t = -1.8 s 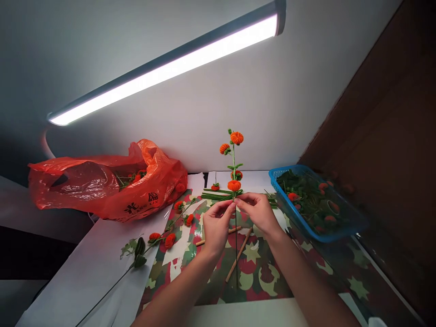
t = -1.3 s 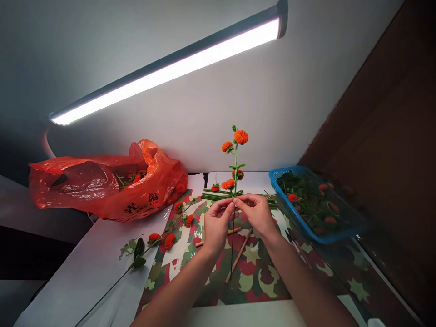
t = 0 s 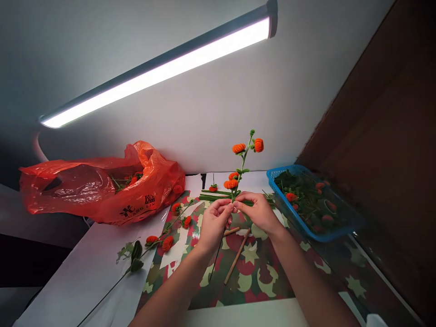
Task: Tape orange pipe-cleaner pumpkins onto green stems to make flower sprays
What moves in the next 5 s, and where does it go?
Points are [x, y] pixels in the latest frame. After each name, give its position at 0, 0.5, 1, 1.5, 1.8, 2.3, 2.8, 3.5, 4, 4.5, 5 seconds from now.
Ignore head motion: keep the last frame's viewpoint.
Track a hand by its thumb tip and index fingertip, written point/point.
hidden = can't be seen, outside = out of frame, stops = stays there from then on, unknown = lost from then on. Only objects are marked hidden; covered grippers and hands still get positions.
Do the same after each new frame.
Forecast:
left hand: [233, 205]/[231, 202] [231, 203]/[225, 212] [234, 207]/[234, 211] [230, 209]/[233, 203] [232, 211]/[236, 204] [236, 207]/[233, 208] [232, 212]/[229, 216] [232, 203]/[233, 211] [234, 207]/[235, 216] [233, 206]/[234, 212] [234, 209]/[232, 208]
right hand: [234, 202]/[233, 207] [234, 201]/[232, 207] [235, 202]/[235, 206] [235, 199]/[236, 204] [236, 199]/[235, 202] [236, 202]/[234, 205] [233, 208]/[231, 210] [232, 198]/[233, 200] [235, 203]/[234, 205] [235, 199]/[235, 200] [233, 196]/[234, 199]

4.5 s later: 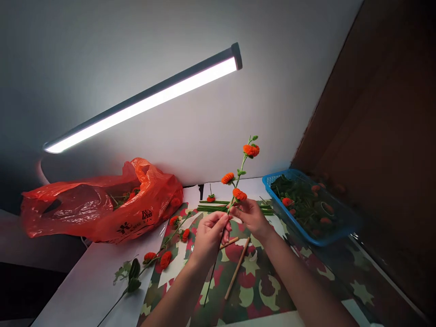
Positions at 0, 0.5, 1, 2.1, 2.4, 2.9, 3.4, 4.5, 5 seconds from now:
green stem with orange pipe-cleaner pumpkins: [233, 197] [233, 196] [232, 195] [227, 200] [220, 197] [221, 203] [221, 203] [225, 203] [219, 200]
left hand: [228, 215]/[229, 221] [229, 218]/[228, 218] [225, 219]/[227, 228] [224, 220]/[222, 225] [217, 216]/[218, 220] [219, 217]/[218, 222] [219, 218]/[218, 222] [221, 218]/[219, 224] [218, 217]/[215, 223]
right hand: [229, 209]/[230, 210] [227, 205]/[229, 208] [227, 213]/[226, 214] [230, 215]/[231, 212] [227, 215]/[225, 210] [231, 214]/[233, 211] [233, 211]/[231, 209] [229, 227]/[226, 220] [231, 221]/[220, 215]

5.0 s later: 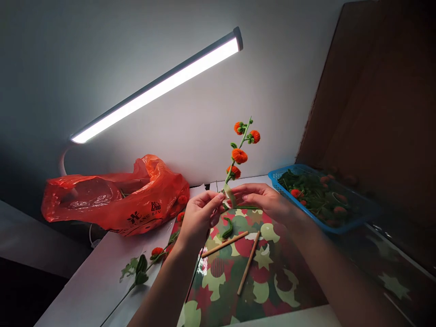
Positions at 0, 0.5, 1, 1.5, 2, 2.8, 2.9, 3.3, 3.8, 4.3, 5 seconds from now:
green stem with orange pipe-cleaner pumpkins: [227, 180] [215, 174] [222, 174] [227, 175] [224, 177] [232, 178] [233, 179] [235, 179] stops
small floral tape roll: [230, 199] [238, 186] [258, 218] stops
strip of green floral tape: [230, 194] [219, 192] [224, 194] [231, 196] [216, 209] [234, 216] [234, 216] [240, 215] [242, 209] [242, 208] [244, 202]
left hand: [226, 196]/[224, 203] [216, 191]/[213, 198] [219, 192]/[215, 202] [223, 198]/[223, 203] [222, 197]/[222, 205] [229, 201]/[229, 205] [230, 201]/[230, 205] [231, 203]/[232, 208] [233, 203]/[234, 209] [230, 205]/[232, 210] [233, 202]/[232, 209]
right hand: [240, 198]/[228, 194] [248, 181]/[245, 176] [248, 200]/[245, 197] [235, 198]/[236, 205] [228, 226]/[215, 221] [240, 200]/[247, 213] [241, 200]/[249, 213] [242, 199]/[250, 210] [240, 199]/[237, 190] [234, 195]/[242, 203] [244, 185]/[244, 189]

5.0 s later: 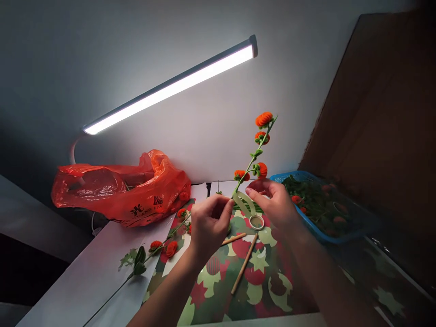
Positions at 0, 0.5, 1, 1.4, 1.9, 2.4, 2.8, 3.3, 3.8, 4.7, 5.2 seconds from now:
green stem with orange pipe-cleaner pumpkins: [240, 183] [241, 220] [244, 235] [241, 235] stops
strip of green floral tape: [245, 203] hidden hidden hidden [244, 248] [249, 252] [243, 255] [243, 258] [249, 259] [242, 264] [239, 272]
left hand: [234, 203]/[233, 210] [240, 239]/[239, 249] [246, 251]/[246, 260] [246, 243]/[244, 251] [242, 239]/[237, 254] [243, 238]/[235, 254] [243, 238]/[235, 253] [245, 241]/[238, 255] [246, 241]/[237, 255] [245, 239]/[240, 252] [245, 240]/[240, 253]
right hand: [247, 187]/[246, 191] [242, 229]/[241, 235] [239, 243]/[243, 251] [241, 251]/[241, 255] [249, 247]/[247, 250] [245, 254]/[247, 252] [249, 260]/[251, 272] [246, 251]/[246, 245] [253, 255]/[257, 265] [247, 272]/[244, 274] [245, 254]/[247, 263]

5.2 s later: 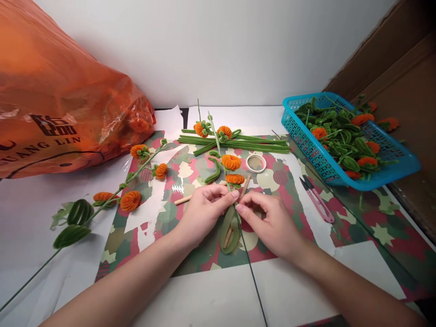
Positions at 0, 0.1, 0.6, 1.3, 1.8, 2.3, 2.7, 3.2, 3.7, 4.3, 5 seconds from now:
strip of green floral tape: [230, 231] [230, 231] [234, 230] [249, 210] [253, 201] [245, 205] [244, 205] [245, 208] [255, 210] stops
pink-handled thread snips: [317, 200] [317, 200] [317, 200] [317, 200] [317, 200] [317, 200] [317, 200] [317, 200] [318, 200] [309, 234] [289, 226]
right hand: [239, 207]/[241, 217] [241, 206]/[245, 220] [242, 204]/[239, 212] [247, 200]/[241, 196] [266, 192]/[255, 193] [252, 198]/[246, 202] [252, 202]/[249, 203] [250, 203]/[242, 203] [296, 197]/[299, 191] [312, 224]/[300, 235] [287, 232]/[286, 217]

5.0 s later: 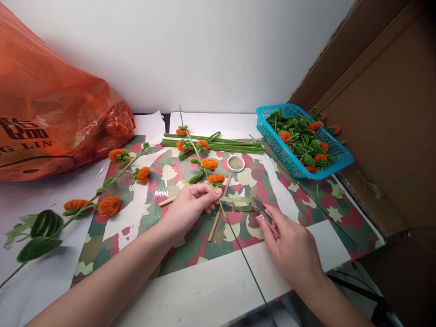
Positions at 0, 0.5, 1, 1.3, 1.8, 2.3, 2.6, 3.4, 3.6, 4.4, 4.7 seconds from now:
green stem with orange pipe-cleaner pumpkins: [212, 187] [212, 186] [212, 187] [212, 185] [212, 186] [212, 186] [210, 185] [212, 184] [205, 172] [193, 146] [192, 150]
strip of green floral tape: [236, 203] [238, 204] [239, 206] [239, 205] [242, 202] [239, 204] [238, 201] [227, 210] [223, 203] [229, 138] [217, 172]
pink-handled thread snips: [266, 215] [271, 210] [278, 202] [273, 200] [264, 197] stops
left hand: [222, 190]/[214, 205] [222, 190]/[215, 205] [223, 191]/[214, 205] [222, 191]/[214, 205] [224, 192]/[214, 205] [224, 191]/[214, 204] [223, 191]/[214, 203] [226, 191]/[216, 208] [219, 177]/[208, 194] [213, 153]/[201, 175] [215, 157]/[200, 182]
right hand: [263, 219]/[262, 208] [269, 213]/[268, 205] [274, 207]/[274, 196] [257, 211]/[256, 195] [267, 202]/[264, 203] [264, 206]/[253, 202] [272, 204]/[266, 208] [234, 203]/[228, 209] [238, 183]/[225, 188] [254, 127]/[246, 120] [217, 167]/[212, 161]

